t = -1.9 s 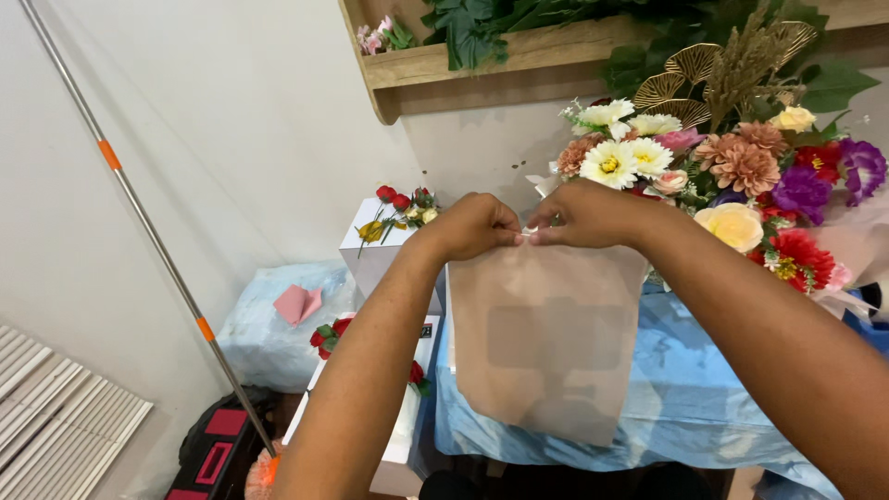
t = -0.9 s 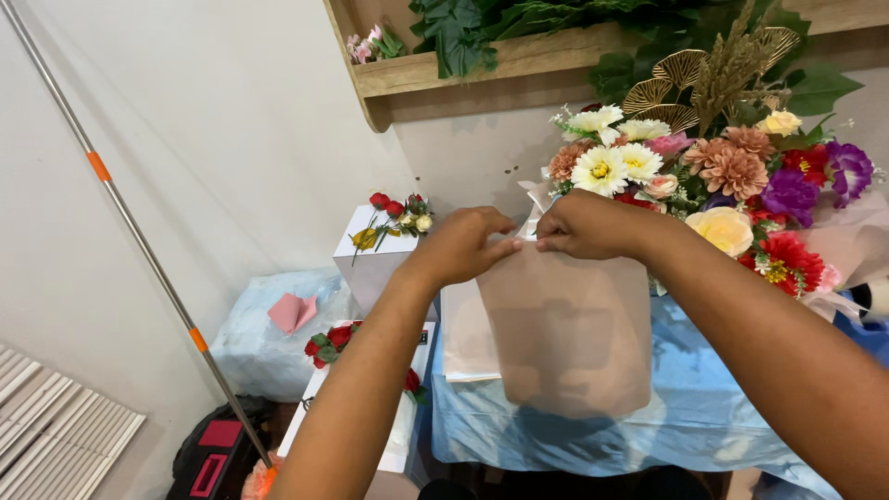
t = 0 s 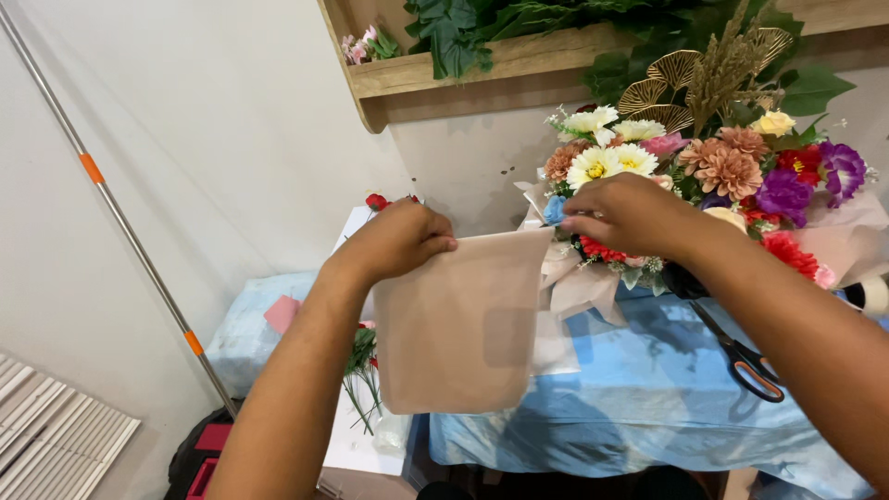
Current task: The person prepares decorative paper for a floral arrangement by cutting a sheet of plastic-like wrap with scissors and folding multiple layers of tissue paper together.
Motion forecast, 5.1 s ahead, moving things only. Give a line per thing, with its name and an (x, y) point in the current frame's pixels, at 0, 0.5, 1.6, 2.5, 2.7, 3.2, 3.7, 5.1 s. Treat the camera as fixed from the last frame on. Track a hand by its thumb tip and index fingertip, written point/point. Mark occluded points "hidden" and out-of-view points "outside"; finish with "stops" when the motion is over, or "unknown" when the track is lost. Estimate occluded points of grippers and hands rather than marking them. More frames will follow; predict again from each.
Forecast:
translucent beige wrapping sheet: (458, 322) (543, 323) (544, 329) (483, 414) (455, 415) (479, 376) (510, 392) (537, 368)
left hand: (448, 245)/(446, 252) (450, 248)/(451, 257) (508, 277)/(501, 251) (451, 340)/(459, 340) (438, 336)/(446, 333) (370, 331)/(391, 320) (399, 329)/(400, 341) (448, 316)/(457, 321)
right hand: (569, 223)/(573, 228) (536, 232)/(536, 236) (539, 252)/(549, 261) (514, 381)/(494, 392) (516, 391)/(520, 405) (614, 331)/(606, 337) (712, 339)/(713, 338) (640, 362)/(661, 342)

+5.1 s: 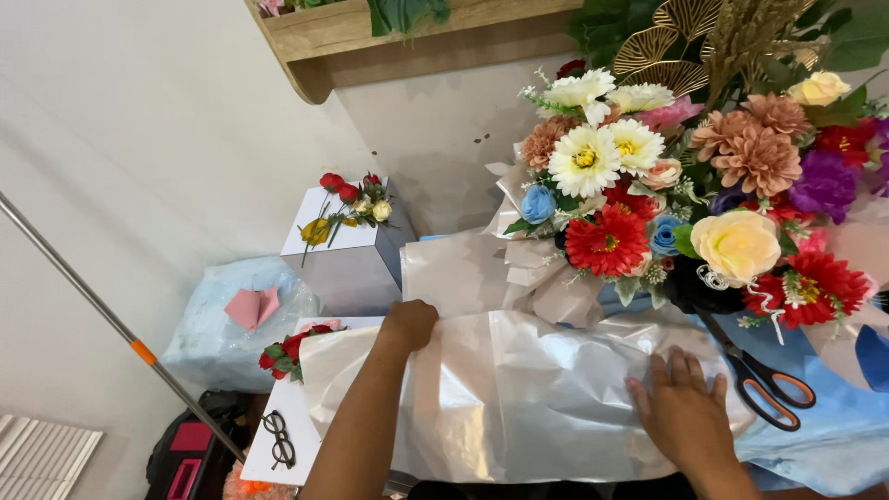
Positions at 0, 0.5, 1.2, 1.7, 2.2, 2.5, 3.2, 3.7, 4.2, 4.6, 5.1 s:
translucent beige wrapping sheet: (514, 392) (520, 397) (500, 386) (514, 399) (519, 405) (516, 406) (545, 454) (557, 468) (553, 459) stops
black and orange scissors: (750, 372) (750, 372) (750, 372) (743, 382) (749, 382) (694, 453) outside outside outside outside outside
left hand: (412, 331)/(423, 335) (495, 361)/(466, 334) (486, 343)/(467, 311) (482, 355)/(460, 320) (425, 470)/outside (428, 459)/(439, 469) (457, 473)/(472, 471) (481, 499)/outside outside outside (480, 480)/(486, 479)
right hand: (631, 387)/(655, 359) (615, 396)/(645, 364) (608, 390)/(648, 362) (755, 385)/(782, 390) (765, 400)/(802, 411) (710, 467)/(730, 469) outside outside outside outside outside

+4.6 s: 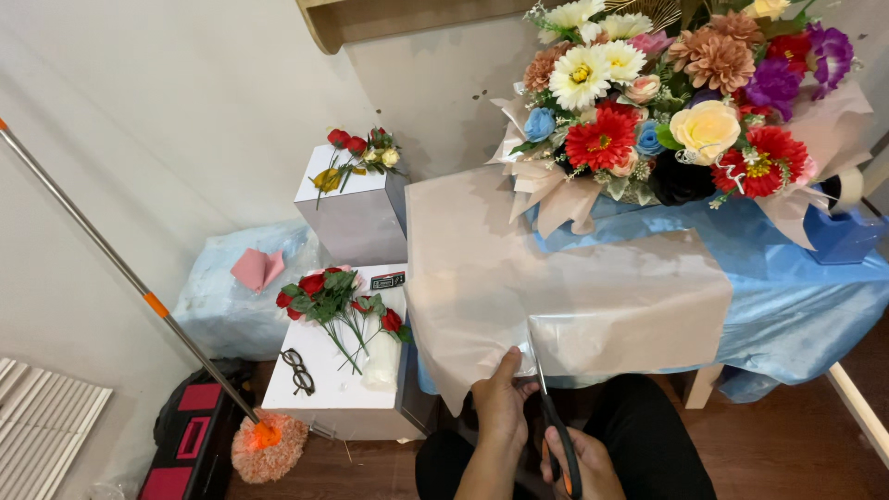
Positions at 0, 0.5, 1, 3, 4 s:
translucent beige wrapping sheet: (567, 308) (560, 310) (526, 322) hidden (540, 315)
black and orange scissors: (547, 408) (536, 384) (490, 362) (517, 360) (519, 346)
left hand: (515, 349)/(523, 359) (505, 332)/(508, 338) (464, 328)/(469, 336) unknown
right hand: (547, 428)/(544, 458) (532, 397)/(543, 430) (486, 371)/(490, 402) (513, 362)/(519, 394) (512, 348)/(522, 382)

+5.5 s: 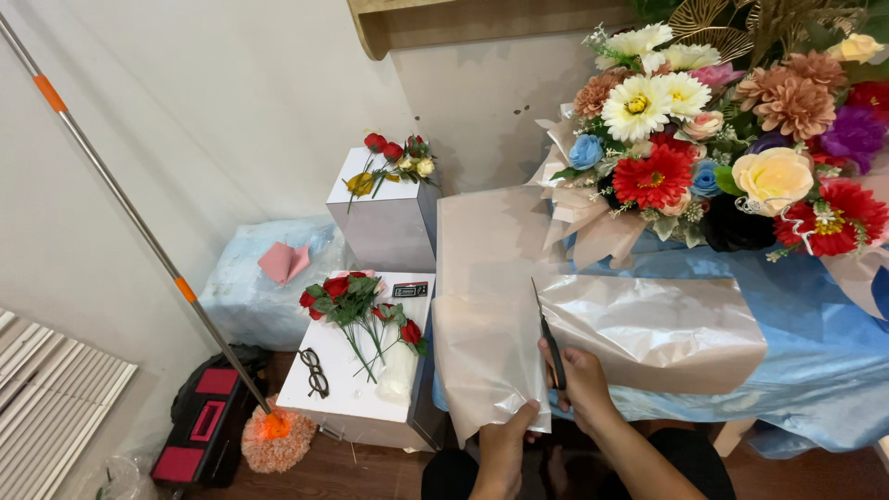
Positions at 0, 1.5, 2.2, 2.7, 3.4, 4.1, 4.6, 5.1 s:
translucent beige wrapping sheet: (604, 336) (688, 337) (688, 337) (688, 337) (679, 344) (672, 378) (607, 376) (547, 354)
translucent beige wrapping sheet: hidden (492, 339) (490, 326) (493, 329) (495, 327) (489, 322) (499, 338) (512, 345)
black and orange scissors: (549, 340) (570, 279) (677, 356) (750, 289) (767, 296) stops
left hand: (534, 401)/(530, 402) (553, 344)/(551, 338) (554, 335)/(571, 321) (560, 338)/(572, 321) (561, 339)/(573, 321) (532, 321)/(549, 314) (563, 337)/(583, 326) (603, 397)/(636, 394)
right hand: (541, 339)/(554, 373) (570, 287)/(568, 308) (683, 374)/(691, 366) (770, 312)/(779, 315) (710, 372)/(714, 391) (730, 399)/(723, 393) (626, 346)/(622, 343) (621, 319)/(606, 352)

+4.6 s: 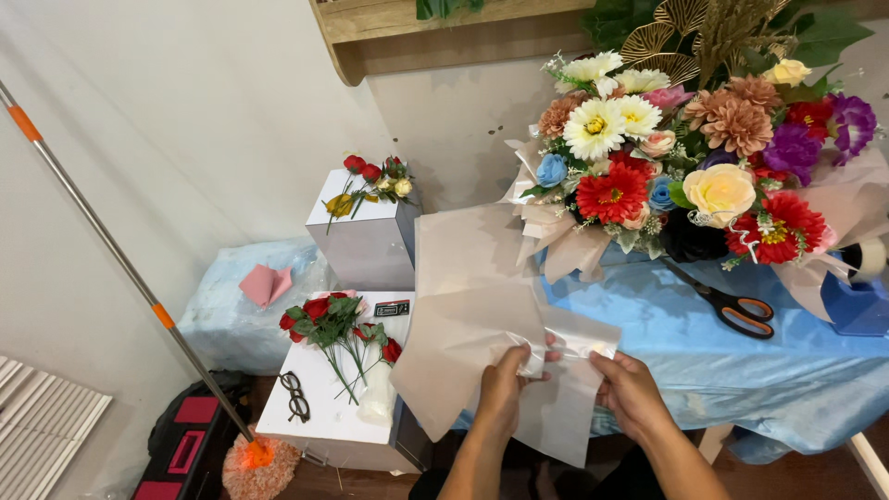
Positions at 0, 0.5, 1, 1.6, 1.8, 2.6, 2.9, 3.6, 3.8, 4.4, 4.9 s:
translucent beige wrapping sheet: (563, 382) (500, 362) (501, 359) (495, 363) (499, 362) (503, 357) (506, 356) (601, 365) (602, 363) (584, 368) (532, 358)
translucent beige wrapping sheet: (465, 350) (481, 358) (486, 357) (482, 359) (484, 359) (486, 354) (485, 350) (472, 275) (467, 276) (465, 272) (468, 257)
left hand: (526, 347)/(546, 336) (568, 405)/(600, 400) (485, 404)/(505, 399) (474, 394)/(480, 396) (472, 389)/(480, 392) (439, 394)/(447, 400) (460, 391)/(464, 387) (416, 316)/(415, 321) (412, 315)/(415, 317) (418, 307)/(413, 314) (488, 384)/(503, 375)
right hand: (593, 354)/(589, 352) (585, 328)/(574, 360) (570, 339)/(568, 346) (569, 333)/(564, 342) (573, 329)/(570, 338) (581, 336)/(582, 336) (579, 344)/(582, 346) (707, 371)/(701, 383) (704, 377)/(680, 386) (683, 379)/(659, 382) (624, 363)/(621, 361)

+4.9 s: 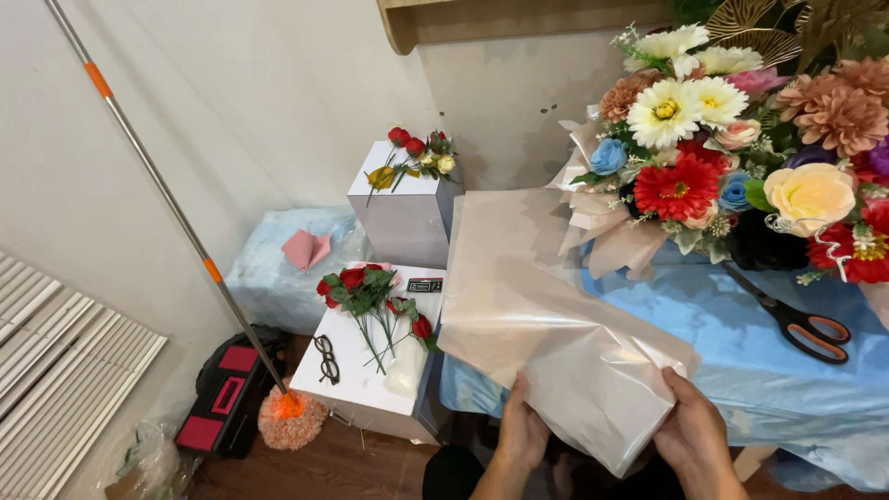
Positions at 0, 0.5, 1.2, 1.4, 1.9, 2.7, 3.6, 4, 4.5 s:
translucent beige wrapping sheet: (569, 358) (555, 361) (523, 317) (513, 310) (507, 258) (509, 250) (511, 253) (513, 249) (518, 252)
left hand: (518, 375)/(534, 367) (504, 360)/(494, 344) (469, 296)/(474, 289) (452, 282)/(446, 277) (442, 277)/(426, 268) (449, 286)/(442, 279) (547, 322)/(534, 300) (537, 307)/(535, 297) (539, 301)/(533, 294)
right hand: (666, 371)/(663, 368) (661, 389)/(650, 391) (607, 381)/(600, 383) (589, 356)/(586, 362) (574, 303)/(569, 304) (574, 294)/(571, 298) (582, 287)/(579, 287) (586, 288)/(590, 279) (589, 292)/(582, 285)

